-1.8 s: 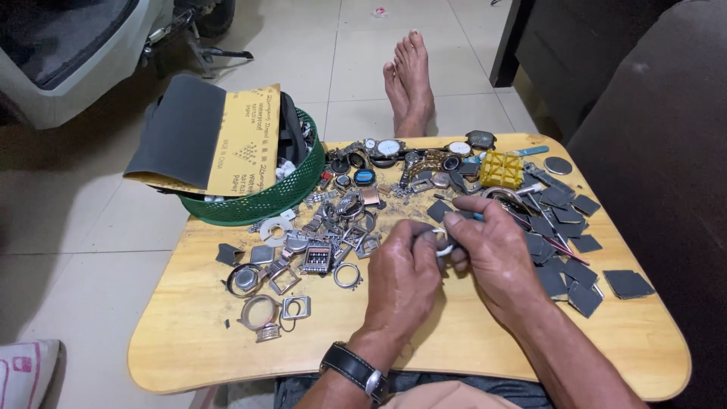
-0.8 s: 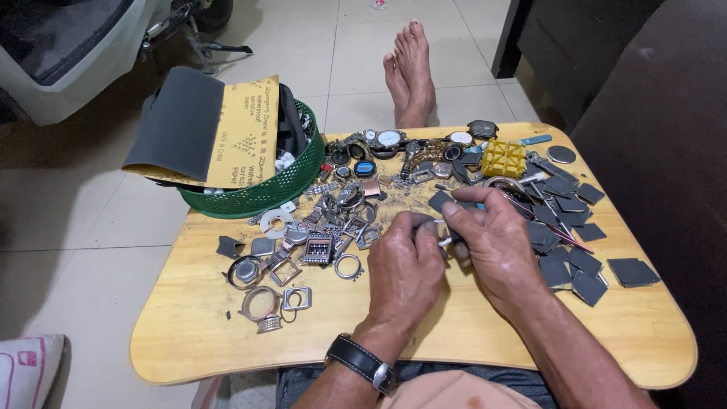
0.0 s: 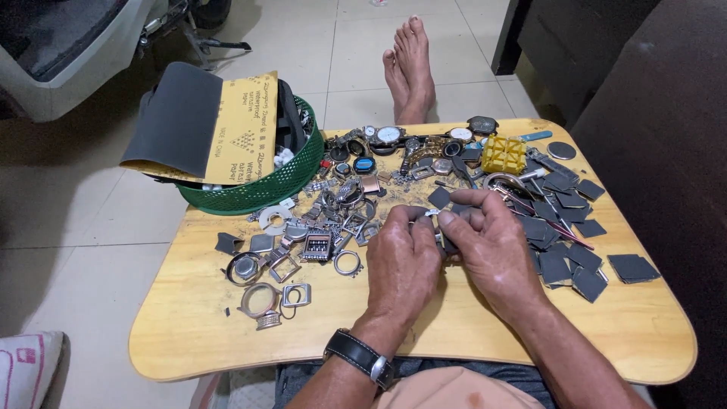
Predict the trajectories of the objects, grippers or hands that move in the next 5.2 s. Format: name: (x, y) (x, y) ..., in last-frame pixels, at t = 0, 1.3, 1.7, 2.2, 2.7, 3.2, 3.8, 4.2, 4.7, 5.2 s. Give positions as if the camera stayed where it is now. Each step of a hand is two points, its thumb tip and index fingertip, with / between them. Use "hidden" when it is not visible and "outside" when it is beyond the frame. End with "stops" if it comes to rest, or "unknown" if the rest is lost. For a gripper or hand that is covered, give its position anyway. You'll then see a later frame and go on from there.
silver metal watch case: (435, 224) (440, 229) (446, 228) (439, 228) (449, 233) (443, 229) (434, 227) (435, 225) (451, 234) (436, 228)
blue stick wrapped in gray sandpaper: (454, 216) (463, 212) (469, 205) (461, 211) (473, 205) (466, 207) (453, 212) (457, 216) (474, 205) (458, 211)
left hand: (414, 220)/(422, 213) (427, 221)/(431, 212) (427, 221)/(439, 218) (420, 221)/(429, 218) (430, 225)/(438, 215) (420, 223)/(425, 212) (418, 219)/(426, 211) (418, 219)/(430, 213) (431, 223)/(438, 224) (420, 219)/(430, 216)
right hand: (443, 218)/(455, 196) (449, 212)/(463, 196) (451, 202)/(464, 190) (444, 212)/(459, 196) (460, 202)/(471, 192) (447, 204)/(461, 191) (438, 215)/(452, 194) (438, 215)/(453, 198) (458, 201)/(468, 190) (439, 218)/(458, 194)

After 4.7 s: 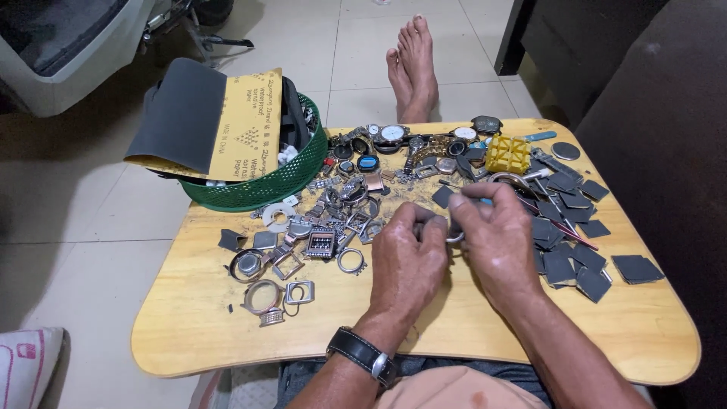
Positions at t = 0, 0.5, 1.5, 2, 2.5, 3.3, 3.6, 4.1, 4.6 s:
silver metal watch case: (451, 233) (436, 227) (434, 223) (447, 231) (436, 236) (440, 230) (457, 226) (438, 233) (442, 231)
blue stick wrapped in gray sandpaper: (474, 203) (458, 210) (457, 212) (472, 204) (455, 218) (463, 208) (469, 207) (452, 226) (463, 212)
left hand: (431, 221)/(438, 223) (420, 217)/(430, 214) (418, 222)/(423, 209) (425, 222)/(431, 219) (418, 217)/(422, 217) (423, 220)/(436, 221) (451, 229)/(451, 210) (419, 210)/(438, 226) (421, 212)/(436, 233)
right hand: (458, 200)/(468, 188) (439, 217)/(458, 193) (442, 217)/(458, 194) (455, 204)/(466, 190) (438, 224)/(454, 195) (444, 207)/(454, 194) (466, 193)/(473, 186) (440, 211)/(447, 195) (447, 214)/(462, 193)

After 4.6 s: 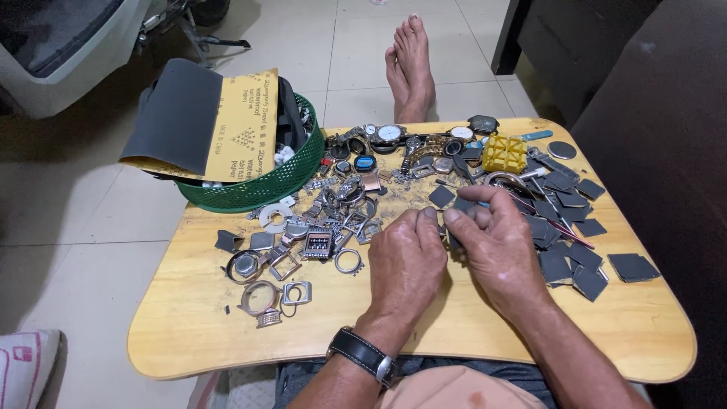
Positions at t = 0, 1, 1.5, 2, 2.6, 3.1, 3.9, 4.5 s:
blue stick wrapped in gray sandpaper: (462, 211) (456, 214) (468, 204) (456, 213) (464, 208) (454, 216) (455, 214) (452, 224)
left hand: (420, 212)/(436, 233) (419, 221)/(430, 212) (430, 227)/(437, 217) (418, 220)/(430, 211) (427, 223)/(432, 221) (423, 219)/(434, 217) stops
right hand: (447, 214)/(461, 192) (440, 219)/(452, 195) (456, 201)/(466, 189) (439, 221)/(452, 197) (450, 208)/(462, 192) (438, 213)/(451, 199) (443, 216)/(458, 197) (443, 214)/(452, 205)

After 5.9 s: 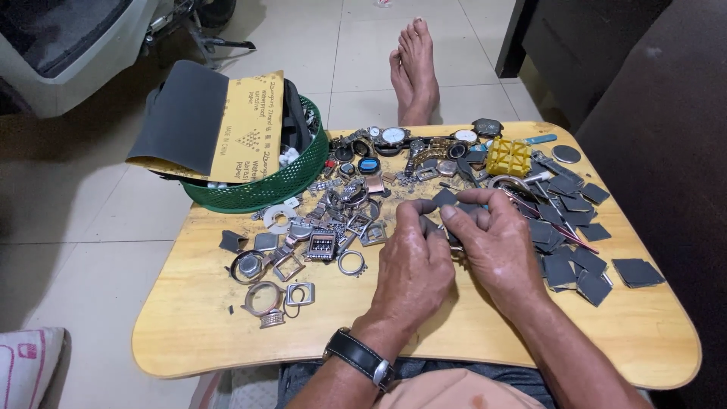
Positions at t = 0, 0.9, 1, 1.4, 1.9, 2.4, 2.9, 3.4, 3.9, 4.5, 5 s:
left hand: (432, 233)/(431, 206) (437, 236)/(427, 204) (433, 234)/(426, 205) (432, 226)/(440, 218) (424, 226)/(422, 210) (429, 227)/(427, 213) (429, 227)/(427, 213) (420, 223)/(415, 208) (426, 224)/(424, 210) stops
right hand: (443, 211)/(460, 195) (457, 212)/(467, 192) (461, 212)/(469, 195) (447, 214)/(464, 196) (452, 220)/(464, 200) (459, 210)/(466, 199) (456, 210)/(467, 192) (469, 206)/(479, 194) (444, 214)/(454, 200) (452, 224)/(459, 201) (454, 224)/(467, 200)

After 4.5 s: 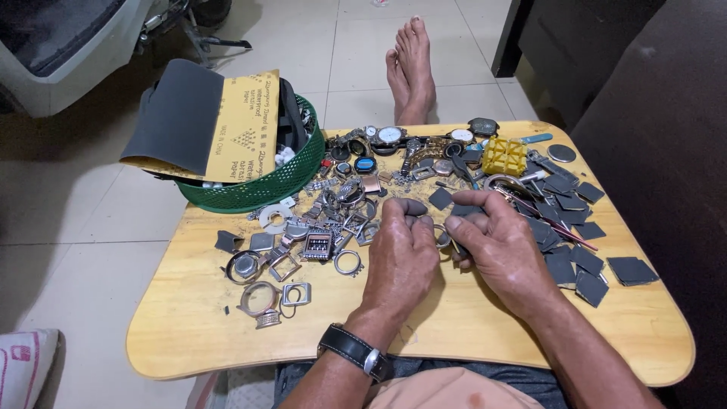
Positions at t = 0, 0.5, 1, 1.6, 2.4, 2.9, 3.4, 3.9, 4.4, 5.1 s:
left hand: (419, 223)/(420, 208) (422, 226)/(423, 211) (433, 232)/(434, 216) (425, 223)/(424, 210) (423, 224)/(421, 209) (423, 228)/(419, 210) (427, 229)/(421, 215) (432, 234)/(428, 216) (423, 226)/(421, 211) (428, 223)/(427, 210)

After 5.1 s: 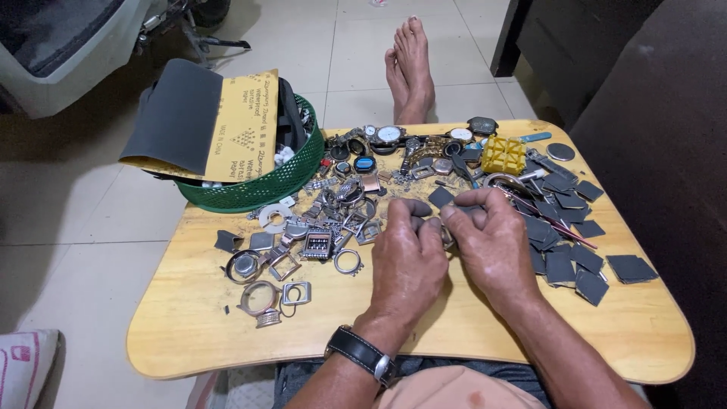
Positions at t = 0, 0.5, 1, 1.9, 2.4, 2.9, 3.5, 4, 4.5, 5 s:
silver metal watch case: (444, 234) (447, 228) (455, 238) (455, 225) (450, 225) (456, 225) (454, 228) (455, 226) (451, 224) (446, 227)
left hand: (428, 222)/(428, 209) (430, 223)/(433, 212) (432, 225)/(430, 202) (439, 222)/(443, 222) (442, 229)/(446, 221) (445, 234)/(452, 228) (440, 234)/(450, 231) (441, 233)/(448, 229) (442, 232)/(448, 223) (437, 234)/(440, 228)
right hand: (448, 213)/(458, 200) (460, 207)/(473, 190) (446, 206)/(455, 194) (461, 195)/(468, 192) (451, 206)/(458, 196) (459, 200)/(464, 190) (449, 207)/(458, 195) (451, 208)/(461, 197) (460, 201)/(464, 191) (452, 205)/(464, 189)

